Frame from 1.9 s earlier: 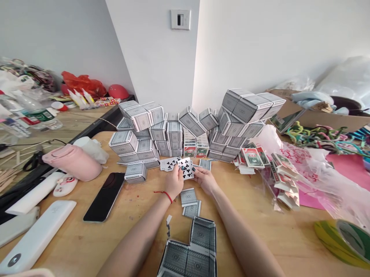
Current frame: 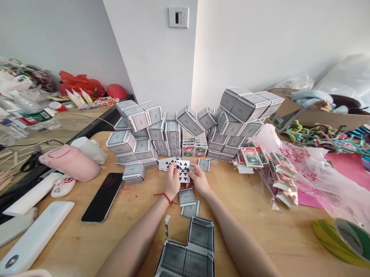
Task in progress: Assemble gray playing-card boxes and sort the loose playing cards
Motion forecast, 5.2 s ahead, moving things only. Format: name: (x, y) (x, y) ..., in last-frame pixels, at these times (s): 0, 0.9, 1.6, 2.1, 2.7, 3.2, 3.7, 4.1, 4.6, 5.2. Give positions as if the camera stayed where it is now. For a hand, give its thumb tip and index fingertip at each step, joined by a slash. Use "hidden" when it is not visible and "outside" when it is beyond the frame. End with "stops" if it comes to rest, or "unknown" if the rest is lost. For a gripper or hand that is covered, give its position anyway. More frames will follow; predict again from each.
left hand: (178, 170)/(180, 166) (180, 170)/(181, 166) (181, 171)/(184, 169) (180, 170)/(184, 171) (185, 170)/(185, 170) (180, 167)/(183, 170) (183, 169)/(181, 165) (186, 172)/(184, 168) (178, 167)/(179, 165) (181, 169)/(185, 168)
right hand: (187, 172)/(187, 166) (189, 170)/(189, 168) (190, 172)/(190, 169) (190, 169)/(189, 171) (186, 172)/(188, 173) (186, 172)/(187, 173) (194, 165)/(194, 167) (194, 166)/(192, 162) (187, 172)/(186, 172) (185, 174)/(185, 174)

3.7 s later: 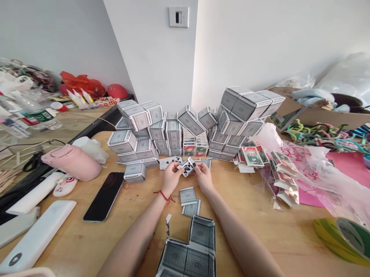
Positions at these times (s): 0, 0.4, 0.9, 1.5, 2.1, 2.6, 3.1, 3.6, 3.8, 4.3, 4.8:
club playing cards folded into a square: (187, 167) (188, 169) (183, 172) (183, 174) (185, 171) (184, 173) stops
left hand: (184, 169)/(182, 165) (187, 172)/(185, 168) (178, 166)/(180, 164) (182, 168)/(186, 167) (179, 168)/(183, 165) (178, 171)/(180, 174) (179, 171)/(184, 170) (180, 175)/(183, 174) (181, 171)/(183, 169) (183, 169)/(183, 171) (183, 169)/(182, 174)
right hand: (195, 165)/(195, 166) (195, 165)/(192, 161) (188, 171)/(187, 171) (186, 173)/(186, 173) (190, 169)/(190, 167) (189, 171)/(189, 169) (189, 172)/(188, 170) (187, 170)/(187, 172) stops

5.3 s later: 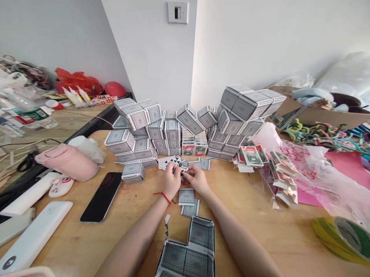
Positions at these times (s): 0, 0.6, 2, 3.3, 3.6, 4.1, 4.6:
club playing cards folded into a square: (183, 172) (184, 171) (185, 172) (186, 165) (188, 163) (188, 167) (186, 169)
left hand: (179, 167)/(178, 172) (181, 167)/(183, 165) (180, 167)/(184, 165) (175, 165)/(175, 162) (183, 170)/(182, 167) (187, 175)/(184, 179) (188, 178)/(185, 182)
right hand: (184, 173)/(186, 172) (185, 173)/(183, 172) (188, 167)/(182, 168) (194, 162)/(186, 165) (196, 162)/(194, 162) (192, 164)/(192, 163) (189, 168)/(187, 164)

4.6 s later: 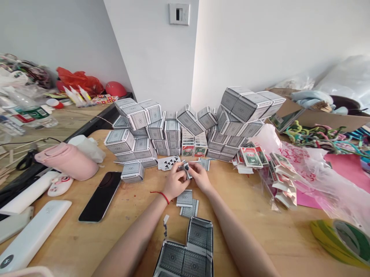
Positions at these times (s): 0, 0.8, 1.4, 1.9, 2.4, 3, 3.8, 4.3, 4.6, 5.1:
right hand: (188, 168)/(187, 164) (187, 169)/(193, 162) (188, 169)/(192, 163) (189, 169)/(191, 164) (191, 168)/(197, 161) (186, 174)/(193, 160) (191, 171)/(193, 158) (192, 173)/(194, 156) (190, 175)/(191, 158) (192, 175)/(192, 158)

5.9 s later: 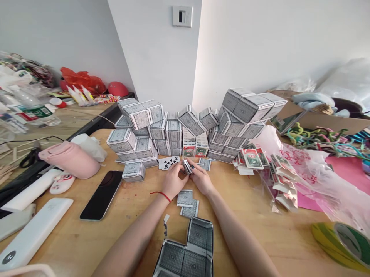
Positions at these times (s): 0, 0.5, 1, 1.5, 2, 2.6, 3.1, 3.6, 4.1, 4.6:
left hand: (187, 175)/(186, 172) (186, 175)/(187, 173) (185, 174)/(187, 174) (184, 175)/(186, 163) (181, 174)/(185, 163) (181, 175)/(185, 163) (186, 175)/(192, 165) (186, 177)/(193, 165) (183, 169)/(184, 171) (183, 169)/(182, 176)
right hand: (193, 168)/(187, 160) (190, 169)/(183, 171) (189, 170)/(183, 172) (190, 170)/(184, 168) (187, 175)/(184, 163) (188, 175)/(182, 171) (190, 172)/(187, 169) (189, 172)/(188, 172) (188, 169)/(188, 173) (188, 171)/(187, 176)

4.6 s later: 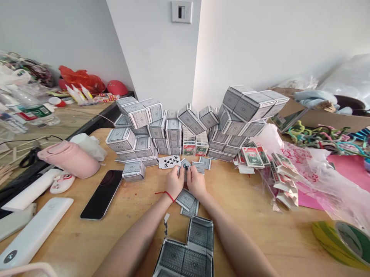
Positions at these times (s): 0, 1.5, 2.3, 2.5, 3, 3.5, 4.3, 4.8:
club playing cards folded into a square: (186, 166) (192, 167) stops
spade playing card: (170, 162) (171, 160) (177, 163) (177, 161) (177, 161) (181, 168) (188, 177) (188, 177)
gray-backed playing card: hidden hidden (166, 160) (166, 159) (170, 162) (174, 160) (179, 167) (181, 170)
left hand: (183, 168)/(182, 175) (178, 168)/(180, 161) (171, 166)/(176, 160) (174, 165)/(176, 165) (172, 164)/(176, 160) (173, 165)/(174, 159) (177, 164)/(178, 162) (179, 166)/(181, 164)
right hand: (188, 170)/(187, 175) (198, 164)/(197, 172) (196, 165)/(197, 170) (196, 165)/(197, 170) (196, 163)/(197, 169) (197, 163)/(197, 168) (197, 163)/(195, 160) (195, 166)/(194, 162)

